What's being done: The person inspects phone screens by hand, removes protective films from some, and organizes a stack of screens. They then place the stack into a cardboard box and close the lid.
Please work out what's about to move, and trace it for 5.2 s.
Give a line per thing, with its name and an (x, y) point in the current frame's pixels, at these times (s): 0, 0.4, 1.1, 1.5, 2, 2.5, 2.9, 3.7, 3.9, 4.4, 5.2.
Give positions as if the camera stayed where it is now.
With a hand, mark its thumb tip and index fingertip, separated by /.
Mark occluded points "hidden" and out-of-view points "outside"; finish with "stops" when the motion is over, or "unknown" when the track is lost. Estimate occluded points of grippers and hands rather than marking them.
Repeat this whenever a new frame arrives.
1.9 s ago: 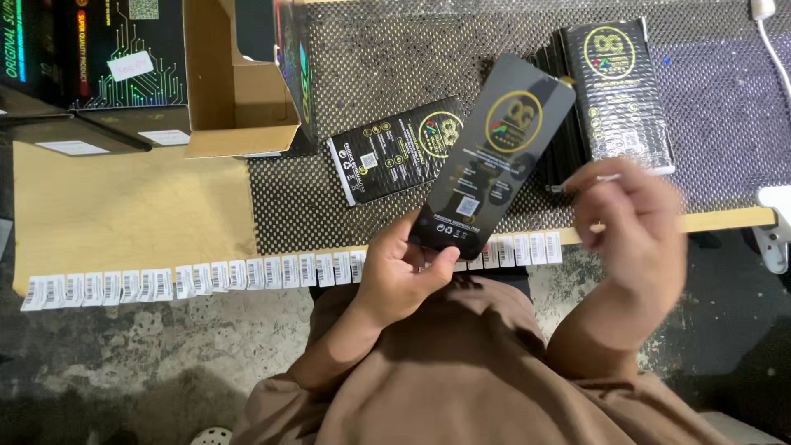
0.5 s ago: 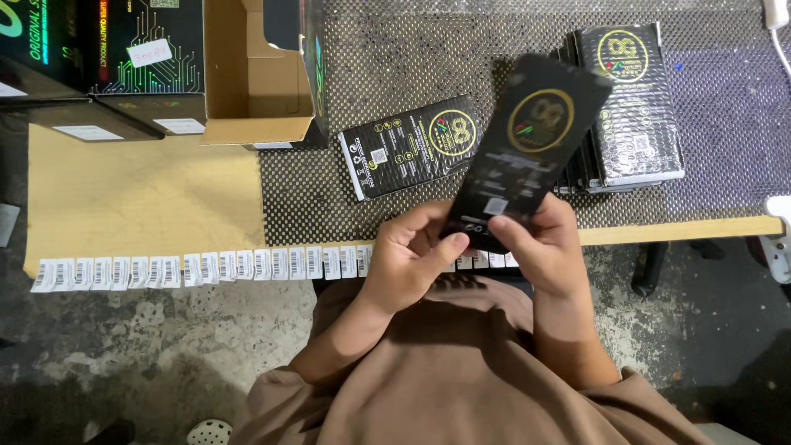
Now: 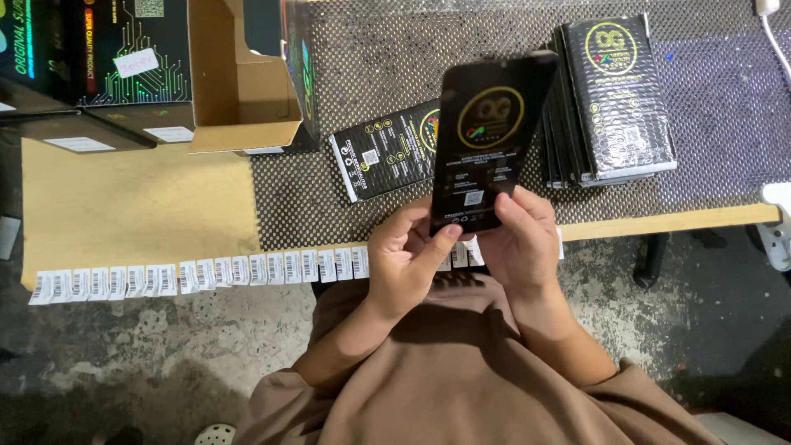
phone screen with printed film: (488, 143) (483, 144) (485, 152) (492, 155) (487, 153) (477, 230) (470, 224) (413, 131) (425, 134) (453, 158) (465, 175)
white barcode sticker: (559, 244) (559, 244) (559, 244) (559, 244) (559, 244) (559, 244) (559, 244) (559, 244) (559, 244) (559, 244) (512, 196)
left hand: (454, 229)/(446, 204) (455, 230)/(445, 203) (458, 231)/(447, 204) (454, 232)/(445, 206) (458, 239)/(447, 210) (459, 228)/(451, 158) (422, 185)/(447, 159) (417, 205)/(434, 164) (453, 251)/(445, 173) (458, 267)/(465, 189) (462, 254)/(471, 217)
right hand: (499, 199)/(485, 188) (533, 185)/(493, 163) (529, 159)/(493, 149) (516, 155)/(496, 151) (526, 207)/(480, 186) (479, 267)/(477, 256) (480, 257)/(479, 253) (454, 247)/(499, 180) (483, 326)/(506, 289) (576, 250)/(558, 252) (510, 196)/(526, 194)

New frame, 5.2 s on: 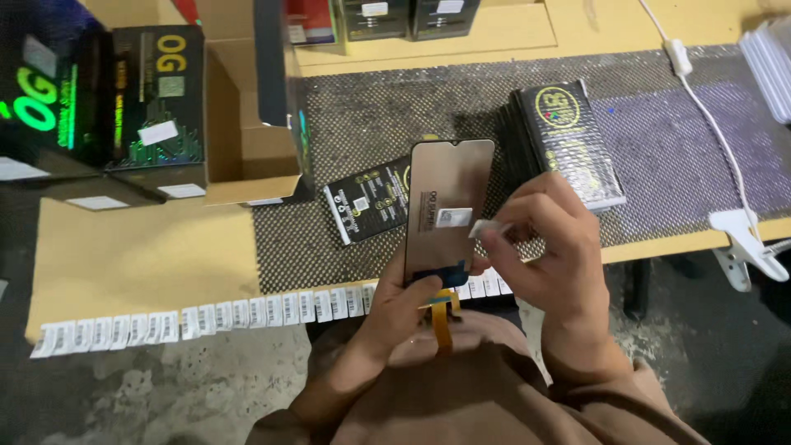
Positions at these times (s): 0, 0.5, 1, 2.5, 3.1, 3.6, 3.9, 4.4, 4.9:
phone screen with printed film: (445, 213) (428, 213) (424, 211) (552, 229) (585, 232) (587, 213) (581, 209) (501, 227) hidden
black OG bubble sleeve: (377, 200) (377, 200) (377, 200) (377, 200) (401, 235) (427, 272) (442, 283) (446, 271) (452, 264)
white barcode sticker: (484, 229) (445, 202) (431, 194) hidden hidden hidden hidden hidden hidden
left hand: (447, 282)/(453, 249) (436, 280)/(442, 252) (424, 274)/(441, 230) (478, 275)/(507, 238) (421, 270)/(413, 207) (442, 314)/(426, 221) (461, 327)/(450, 243) (478, 296)/(435, 217) (483, 300)/(415, 206)
right hand: (482, 228)/(497, 226) (432, 197)/(456, 193) (440, 182)/(495, 158) (516, 287)/(514, 240) (569, 262)/(576, 235) (574, 247)/(576, 217) (566, 251)/(573, 217) (515, 250)/(495, 231) (462, 333)/(468, 244)

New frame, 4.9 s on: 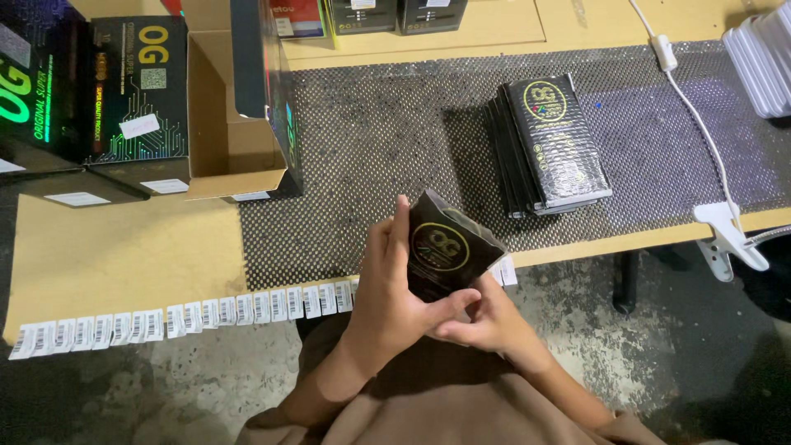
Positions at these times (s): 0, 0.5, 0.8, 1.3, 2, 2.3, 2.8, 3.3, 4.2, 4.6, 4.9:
black OG bubble sleeve: (439, 257) (517, 209) (604, 128) (591, 139) hidden hidden hidden hidden hidden hidden hidden
stack of screens in black sleeves: (548, 146) (548, 146) (548, 146) (599, 135) (563, 141) (434, 182) (392, 198) (391, 203) (393, 192) (391, 180) (475, 147)
left hand: (472, 293)/(402, 200) (454, 275)/(452, 224) (500, 256)/(501, 219) (580, 184)/(507, 148) (497, 206)/(460, 123) (402, 244)/(360, 160) (383, 249)/(337, 177) (384, 241)/(332, 176) (378, 258)/(341, 174) (381, 252)/(332, 160) (206, 208)/(147, 163)
right hand: (451, 327)/(458, 238) (533, 229)/(559, 177) (615, 147)/(644, 91) (597, 147)/(582, 136) (535, 187)/(553, 127) (442, 229)/(443, 195) (429, 242)/(423, 205) (415, 238)/(406, 209) (398, 251)/(389, 216) (424, 225)/(413, 184) (499, 172)/(514, 171)

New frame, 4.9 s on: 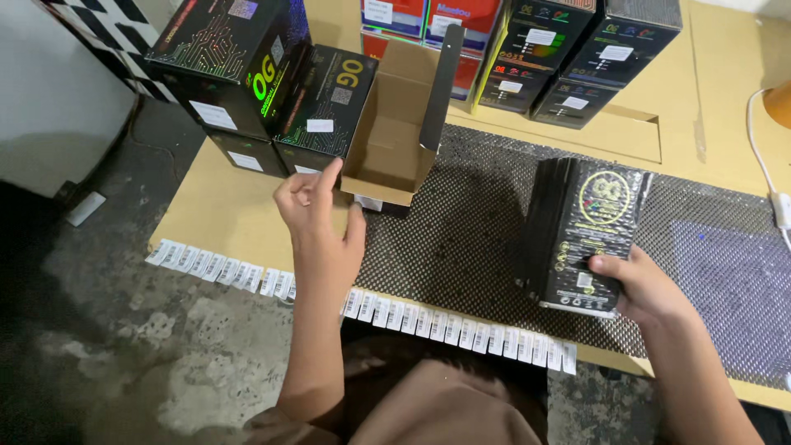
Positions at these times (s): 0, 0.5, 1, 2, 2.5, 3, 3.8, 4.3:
stack of screens in black sleeves: (587, 235) (636, 258) (672, 274) (599, 224) (531, 242) (491, 228) (490, 232) (504, 231)
black OG cardboard box: (393, 133) (445, 175) (494, 208) (504, 214) (533, 227) (497, 225) stops
left hand: (355, 206)/(338, 160) (483, 241)/(482, 239) (567, 280)/(566, 251) (499, 249)/(493, 193) (489, 237)/(488, 192) (410, 230)/(414, 258) (423, 244)/(419, 210) (387, 224)/(421, 213)
right hand: (589, 265)/(602, 269) (648, 282)/(645, 291) (676, 312)/(656, 282) (589, 298)/(647, 199) (531, 313)/(563, 203) (481, 286)/(507, 191) (468, 280)/(500, 207) (612, 243)/(607, 220)

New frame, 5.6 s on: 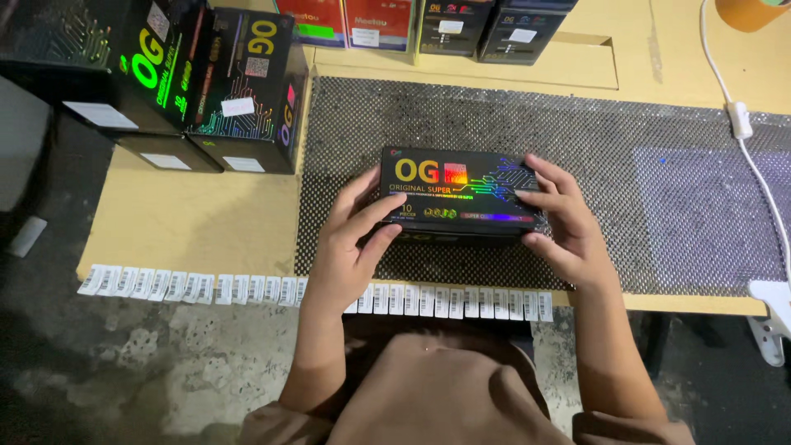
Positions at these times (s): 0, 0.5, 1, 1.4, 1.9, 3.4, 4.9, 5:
black OG cardboard box: (457, 195) (455, 194) (456, 193) (447, 193) (443, 196) (713, 188) stops
black OG box with white sticker: (250, 91) (250, 91) (250, 91) (250, 91) (250, 91) (250, 91) (386, 106) (429, 120)
left hand: (397, 223)/(404, 190) (393, 216)/(400, 198) (437, 239)/(451, 213) (414, 236)/(451, 219) (426, 233)/(453, 218) (474, 238)/(483, 230) (398, 221)/(328, 169) (407, 216)/(362, 167)
right hand: (520, 234)/(516, 190) (524, 224)/(515, 195) (479, 252)/(468, 221) (461, 239)/(455, 176) (459, 243)/(430, 164) (560, 186)/(585, 141) (434, 92)/(435, 50) (486, 128)/(497, 86)

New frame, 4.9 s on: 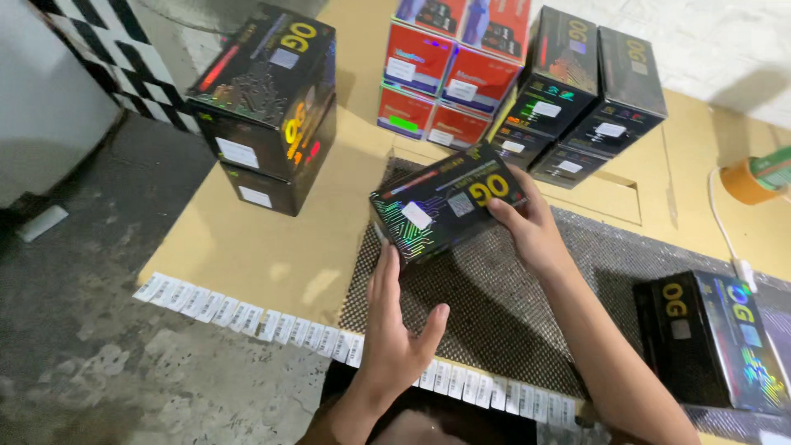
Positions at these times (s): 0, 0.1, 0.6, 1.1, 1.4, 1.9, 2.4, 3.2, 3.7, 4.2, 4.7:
black OG box with white sticker: (447, 204) (487, 226) (547, 292) (542, 294) (549, 280) (512, 275) (489, 274) (536, 292) (536, 291) (525, 290) (542, 295)
left hand: (444, 306)/(391, 246) (457, 304)/(422, 251) (488, 310)/(481, 259) (500, 335)/(474, 264) (546, 397)/(538, 311) (511, 363)/(475, 267) (475, 336)/(434, 261) (477, 315)/(481, 265) (515, 372)/(525, 324) stops
right hand: (489, 202)/(493, 169) (527, 241)/(539, 208) (567, 347)/(614, 296) (558, 358)/(604, 288) (548, 340)/(619, 312) (515, 402)/(532, 351) (498, 408)/(520, 345) (536, 348)/(590, 272) (542, 331)/(540, 266) (538, 329)/(518, 264) (574, 296)/(536, 263)

